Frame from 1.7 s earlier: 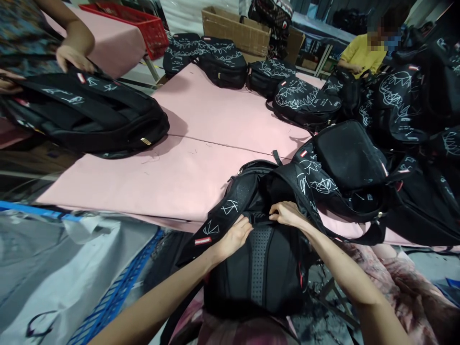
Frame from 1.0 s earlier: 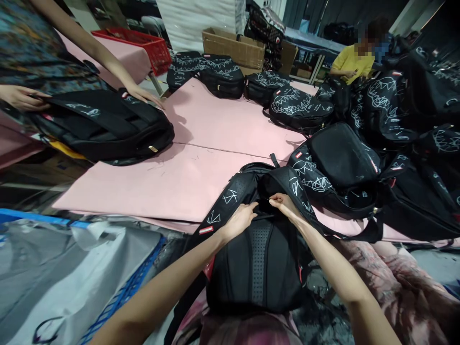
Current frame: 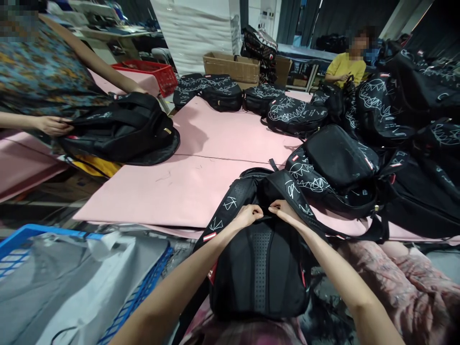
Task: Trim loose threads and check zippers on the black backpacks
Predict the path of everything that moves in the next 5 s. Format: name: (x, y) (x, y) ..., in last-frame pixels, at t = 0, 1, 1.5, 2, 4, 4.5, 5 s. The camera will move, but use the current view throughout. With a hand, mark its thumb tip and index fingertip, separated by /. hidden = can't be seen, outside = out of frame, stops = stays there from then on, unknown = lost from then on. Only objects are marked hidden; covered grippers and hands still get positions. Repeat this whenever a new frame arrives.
right hand: (270, 209)/(269, 208) (272, 213)/(272, 214) (270, 214)/(270, 216) (271, 215)/(269, 218) unknown

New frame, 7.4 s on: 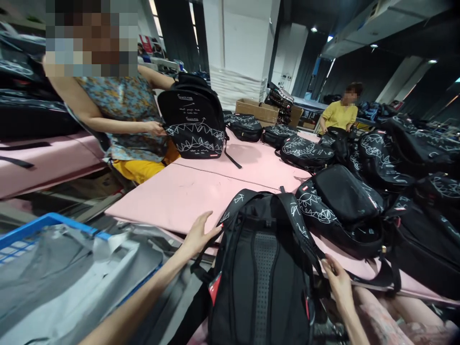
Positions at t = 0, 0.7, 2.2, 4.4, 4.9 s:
black backpack with white scribble print: (262, 268) (259, 269) (245, 266) (220, 233) (232, 174)
small black thread snips: (331, 267) (303, 276) hidden (273, 261) hidden
left hand: (222, 234)/(222, 223) (240, 236)/(239, 241) (223, 262)/(217, 252) unknown
right hand: (320, 263)/(322, 256) (297, 273)/(299, 273) (312, 282)/(307, 291) (280, 262)/(281, 249) unknown

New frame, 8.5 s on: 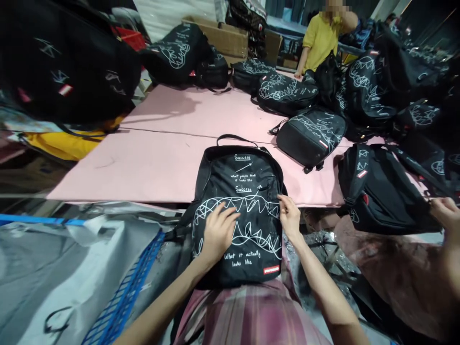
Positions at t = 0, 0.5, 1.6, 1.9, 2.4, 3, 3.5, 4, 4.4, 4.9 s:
black backpack with white scribble print: (239, 213) (241, 207) (246, 206) (238, 213) (224, 213) (251, 213) (250, 210) (248, 207) (245, 209) (229, 218)
small black thread snips: hidden hidden (289, 182) (289, 182) hidden hidden hidden (288, 181) (303, 186) (275, 217)
left hand: (229, 221)/(235, 215) (238, 209)/(244, 207) (258, 205)/(259, 194) (263, 214)/(270, 208) (267, 219)/(276, 213) (218, 165)/(209, 154) unknown
right hand: (281, 207)/(274, 197) (269, 205)/(260, 205) (274, 196)/(268, 189) (264, 207)/(259, 204) unknown

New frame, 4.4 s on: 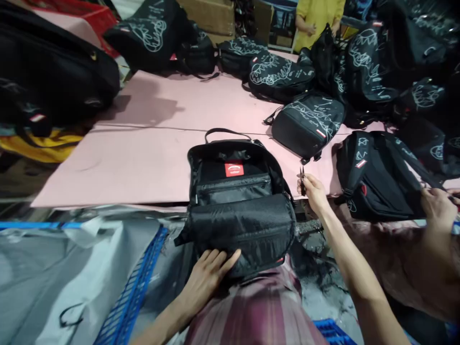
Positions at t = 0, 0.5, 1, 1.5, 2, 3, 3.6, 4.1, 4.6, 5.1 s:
black backpack with white scribble print: (241, 209) (236, 214) (236, 216) (241, 217) (240, 218) (237, 215) (240, 212) (244, 210) (247, 200) (247, 221)
small black thread snips: (302, 180) (274, 214) (272, 213) (280, 203) (259, 181) (289, 184) (296, 195) (303, 195) (289, 200) (300, 202)
left hand: (220, 267)/(240, 252) (211, 289)/(222, 278) (229, 201)/(235, 200) (239, 203)/(243, 203) (219, 195)/(224, 187) (187, 191)/(190, 191) (287, 195)/(287, 193) (293, 192)/(289, 191) (292, 161)/(284, 164) (204, 192)/(201, 201)
right hand: (301, 178)/(294, 178) (274, 211)/(271, 208) (276, 212)/(271, 211) (270, 208)/(272, 202) (263, 183)/(256, 183) (293, 183)/(287, 178) (288, 195)/(288, 194) (294, 191)/(290, 190) (285, 199)/(283, 202) (297, 199)/(292, 201)

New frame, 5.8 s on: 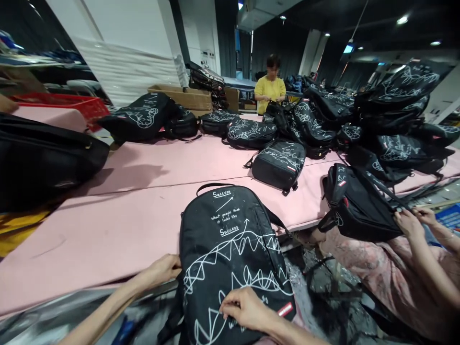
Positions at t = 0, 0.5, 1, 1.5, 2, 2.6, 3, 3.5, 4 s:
black backpack with white scribble print: (234, 264) (230, 261) (238, 266) (241, 259) (236, 282) (231, 287) (230, 280) (233, 269) (203, 282)
small black thread snips: (231, 305) (225, 313) (273, 283) (283, 232) (256, 274) (257, 307) (254, 299) (252, 290) (249, 281)
left hand: (184, 273)/(177, 281) (181, 214)/(179, 217) (187, 267)/(180, 276) (242, 218)/(249, 213) (244, 255)/(256, 212) (224, 294)/(223, 302) (229, 314)/(212, 335) (222, 333)/(199, 344) (128, 318)/(144, 330)
right hand: (224, 310)/(219, 318) (218, 323)/(212, 322) (264, 283)/(262, 288) (271, 232)/(262, 227) (254, 282)/(260, 277) (252, 304)/(256, 312) (240, 341)/(243, 343) (242, 332)/(236, 332) (231, 277)/(218, 276)

